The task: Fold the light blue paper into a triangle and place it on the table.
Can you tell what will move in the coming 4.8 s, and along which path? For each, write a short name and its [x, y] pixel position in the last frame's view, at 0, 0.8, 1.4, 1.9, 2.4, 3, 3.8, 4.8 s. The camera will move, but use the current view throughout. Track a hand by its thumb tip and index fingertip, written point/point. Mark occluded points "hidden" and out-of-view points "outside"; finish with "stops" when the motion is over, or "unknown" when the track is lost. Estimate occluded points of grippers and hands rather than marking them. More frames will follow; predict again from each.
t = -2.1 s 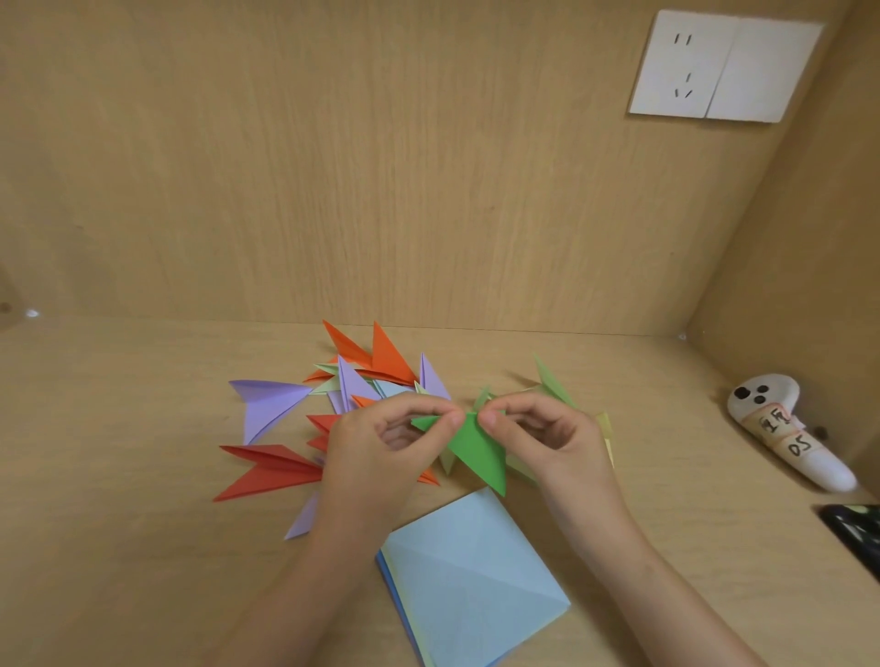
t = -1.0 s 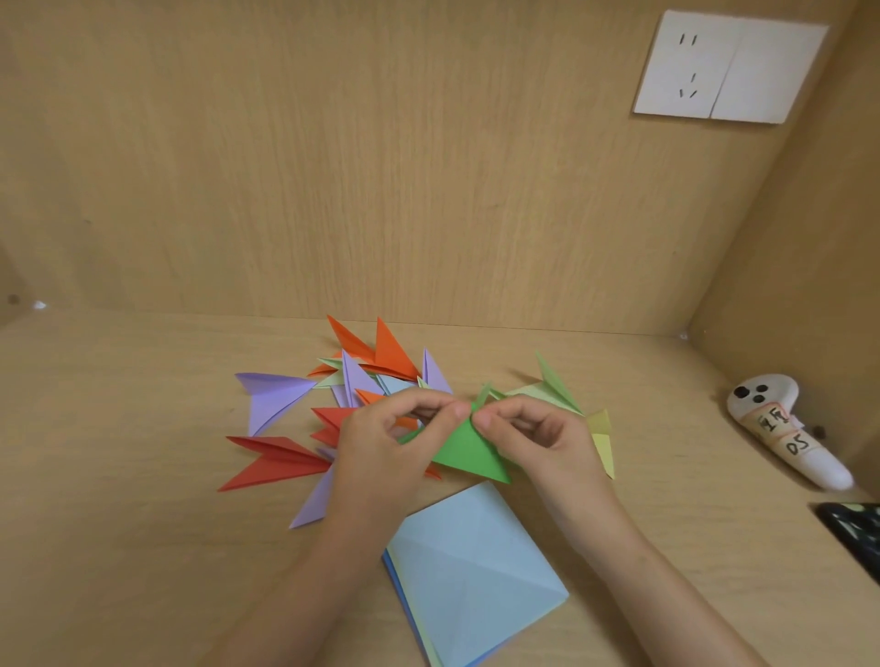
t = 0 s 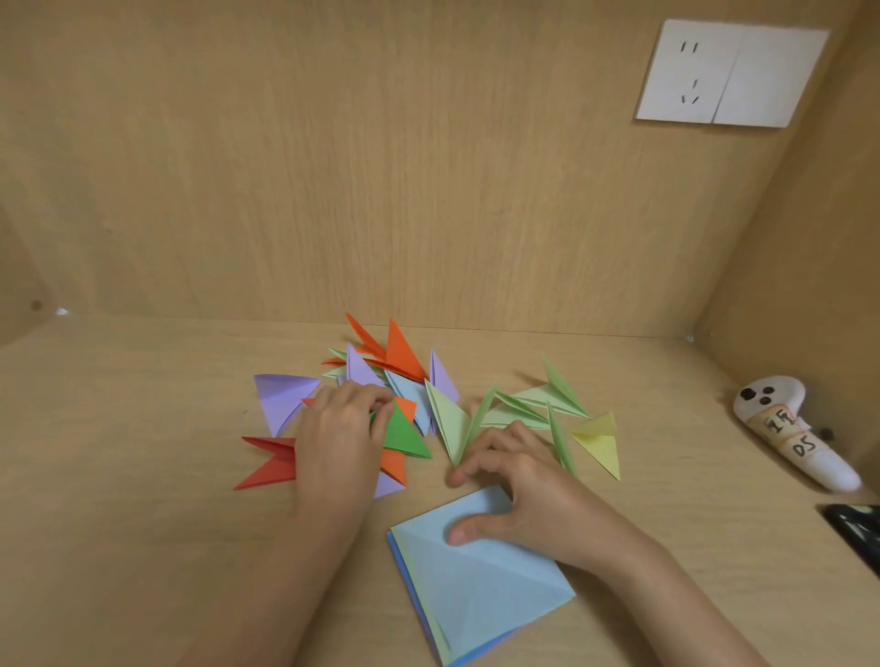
green paper: [403, 435] [345, 427] stops
light blue paper: [480, 569] [482, 556] [468, 529] [483, 436] [462, 413] [497, 398] [489, 421] [477, 400]
left hand: [385, 413]/[387, 408] [432, 383]/[441, 376] [444, 391]/[461, 383] [461, 413]/[456, 388] [434, 387]/[435, 376] [457, 391]/[467, 380] [475, 416]/[473, 392] [442, 387]/[450, 399]
right hand: [440, 540]/[441, 482] [439, 540]/[437, 487] [452, 469]/[444, 470] [516, 391]/[495, 397] [462, 479]/[451, 419] [494, 411]/[502, 421] [504, 402]/[509, 412] [485, 418]/[483, 430]

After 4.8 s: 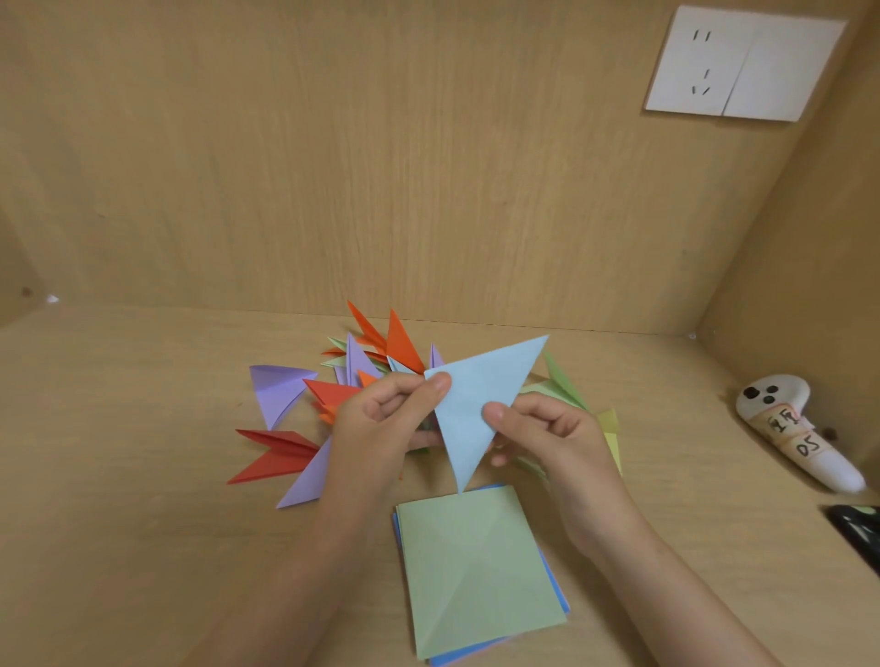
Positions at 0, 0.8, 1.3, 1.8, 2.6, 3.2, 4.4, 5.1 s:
light blue paper: [480, 395] [462, 409] [456, 423] [449, 422] [409, 396] [457, 426] [476, 394] [494, 397]
left hand: [443, 381]/[451, 393] [467, 400]/[445, 419] [477, 410]/[471, 424] [467, 403]/[465, 417] [424, 361]/[413, 392] [476, 408]/[473, 416] [442, 388]/[446, 374] [455, 383]/[480, 389]
right hand: [487, 413]/[484, 425] [483, 421]/[483, 431] [470, 432]/[476, 447] [468, 436]/[469, 449] [489, 413]/[491, 429] [479, 430]/[482, 431] [513, 405]/[498, 385] [514, 397]/[514, 379]

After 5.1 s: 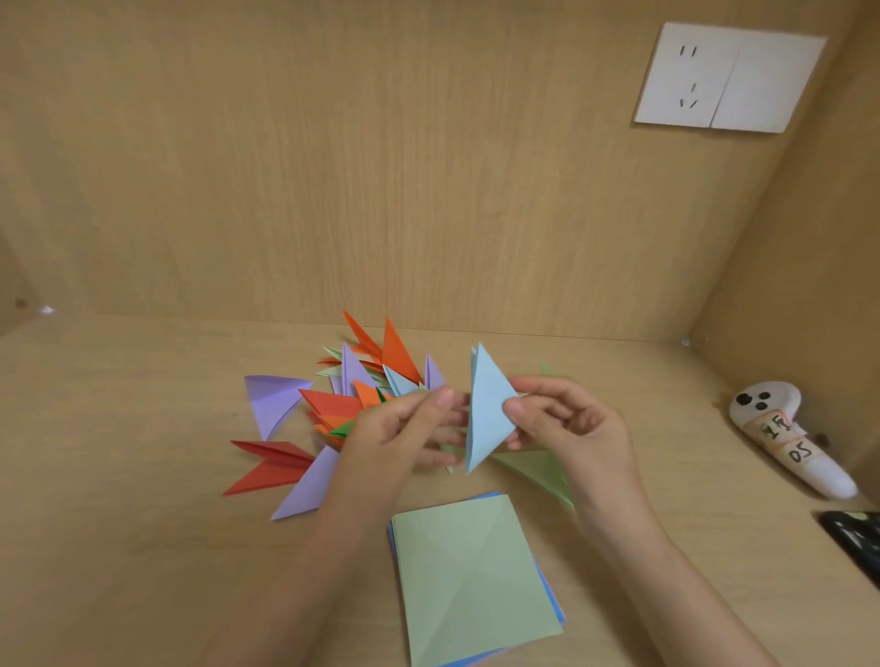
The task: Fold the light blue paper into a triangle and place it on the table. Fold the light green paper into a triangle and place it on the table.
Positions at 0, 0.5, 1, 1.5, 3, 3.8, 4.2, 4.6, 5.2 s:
light blue paper: [488, 407] [470, 435] [480, 449] [480, 460] [455, 450] [414, 441] [435, 484] stops
light green paper: [472, 578] [472, 578] [472, 578] [472, 578] [472, 578] [473, 580] [473, 574] [457, 501] [454, 419]
left hand: [449, 393]/[474, 399] [452, 403]/[447, 394] [464, 414]/[462, 409] [468, 428]/[473, 429] [451, 416]/[452, 428] [412, 408]/[411, 402] [424, 401]/[419, 397] [441, 392]/[458, 392] [432, 394]/[434, 383]
right hand: [508, 407]/[508, 388] [491, 420]/[482, 418] [488, 423]/[481, 425] [482, 432]/[481, 433] [466, 449]/[468, 463] [434, 553]/[434, 498] [443, 515]/[465, 501] [466, 446]/[465, 464] [524, 458]/[454, 407]

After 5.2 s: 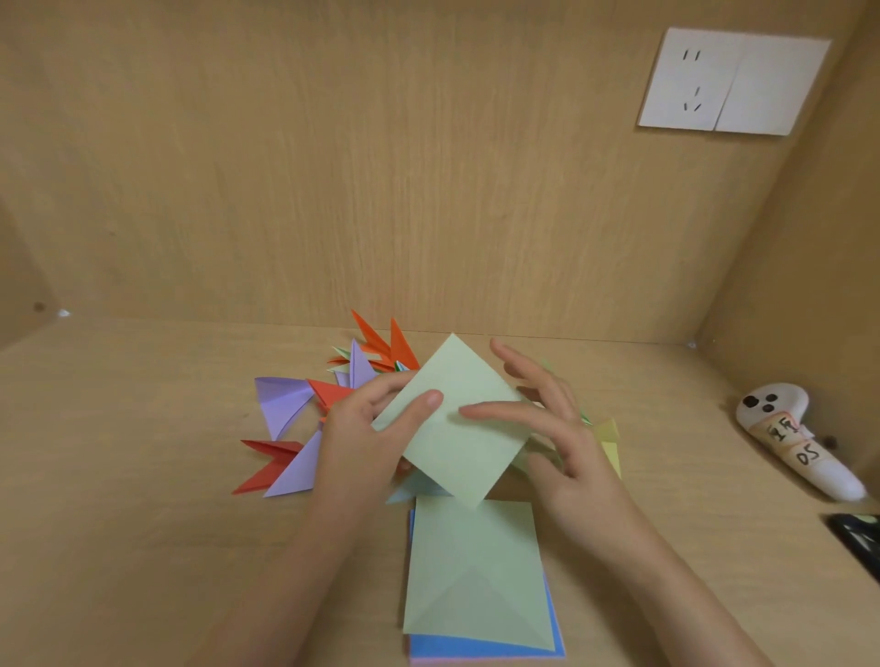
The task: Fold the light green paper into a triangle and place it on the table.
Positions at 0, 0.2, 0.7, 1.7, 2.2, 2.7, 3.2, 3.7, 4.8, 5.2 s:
light green paper: [459, 419] [460, 431] [477, 408] [474, 429] [483, 401] [467, 383] [478, 426] [481, 392] [465, 438] [466, 439]
left hand: [438, 395]/[440, 385] [435, 392]/[444, 387] [432, 387]/[461, 399] [468, 412]/[467, 409] [480, 440]/[472, 409] [466, 419]/[457, 387] [451, 399]/[454, 387] [447, 398]/[451, 393] [482, 411]/[478, 394] [466, 403]/[468, 404]
right hand: [529, 458]/[459, 408] [465, 468]/[441, 421] [481, 421]/[485, 428] [478, 431]/[497, 396] [493, 423]/[493, 437] [498, 400]/[505, 408] [491, 423]/[494, 401] [486, 431]/[490, 418] [481, 434]/[490, 434] [488, 428]/[486, 430]

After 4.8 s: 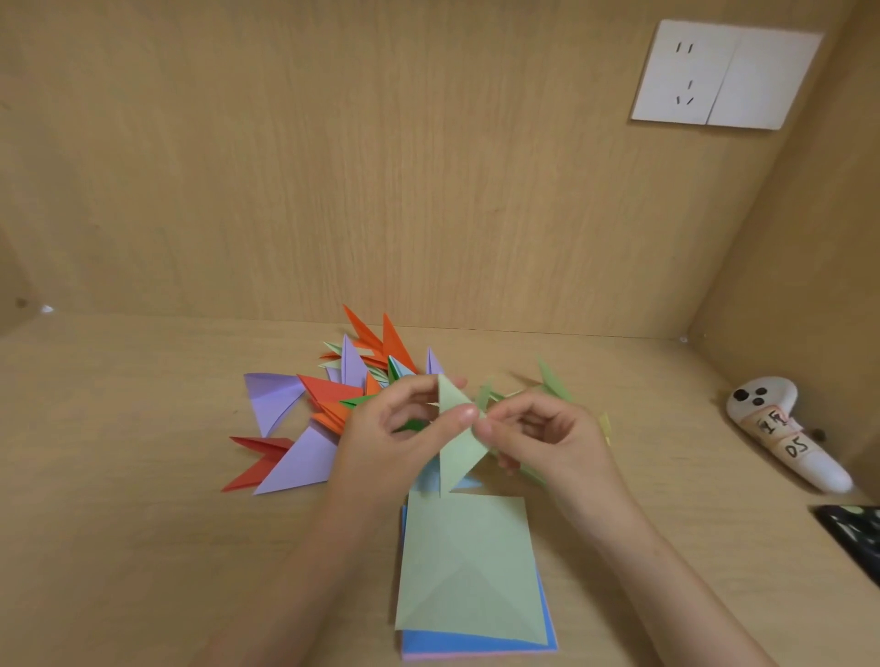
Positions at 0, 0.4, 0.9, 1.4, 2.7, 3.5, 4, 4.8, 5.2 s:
light green paper: [458, 433] [458, 434] [469, 443] [463, 449] [450, 452] stops
light green paper: [469, 567] [469, 567] [469, 567] [469, 567] [464, 510] [457, 428] [460, 415] [484, 423] [482, 432]
left hand: [475, 406]/[470, 388] [458, 397]/[460, 399] [460, 411]/[464, 409] [458, 409]/[460, 409] [410, 395]/[405, 387] [438, 402]/[438, 376] [433, 399]/[442, 382] [471, 427]/[469, 397] [486, 459]/[477, 415]
right hand: [474, 429]/[483, 428] [481, 422]/[479, 424] [483, 417]/[480, 420] [470, 429]/[473, 437] [454, 471]/[480, 474] [452, 502]/[447, 388] [463, 469]/[453, 445] [484, 416]/[508, 392] [491, 420]/[506, 407]

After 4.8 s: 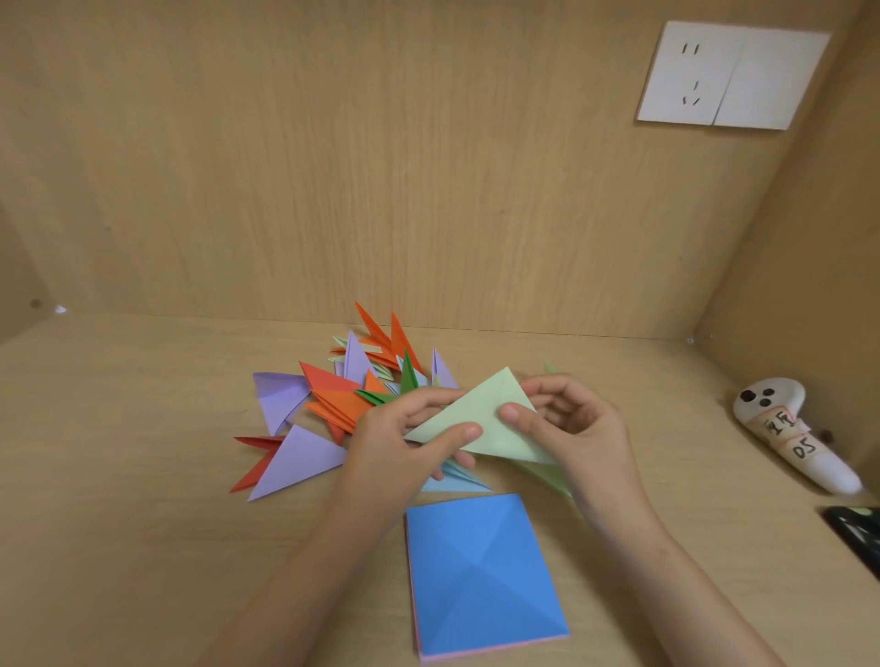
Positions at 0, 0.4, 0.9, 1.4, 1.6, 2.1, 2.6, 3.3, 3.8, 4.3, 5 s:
light green paper: [491, 422] [488, 431] [467, 392] [466, 388] [464, 387] [453, 381] [469, 390] [534, 355] [476, 422] [467, 408] [499, 388]
left hand: [477, 427]/[476, 397] [492, 458]/[483, 415] [473, 424]/[461, 391] [476, 420]/[473, 397] [470, 414]/[468, 395] [462, 403]/[459, 386] [481, 422]/[476, 400] [453, 403]/[447, 382] [460, 401]/[463, 386] [449, 401]/[456, 395] [467, 403]/[498, 406]
right hand: [490, 415]/[514, 392] [497, 420]/[512, 406] [474, 437]/[477, 420] [478, 432]/[489, 435] [514, 405]/[516, 420] [558, 379]/[551, 382] [496, 415]/[496, 430] [550, 378]/[547, 392] [494, 426]/[498, 419] [485, 432]/[480, 417] [519, 402]/[525, 371]

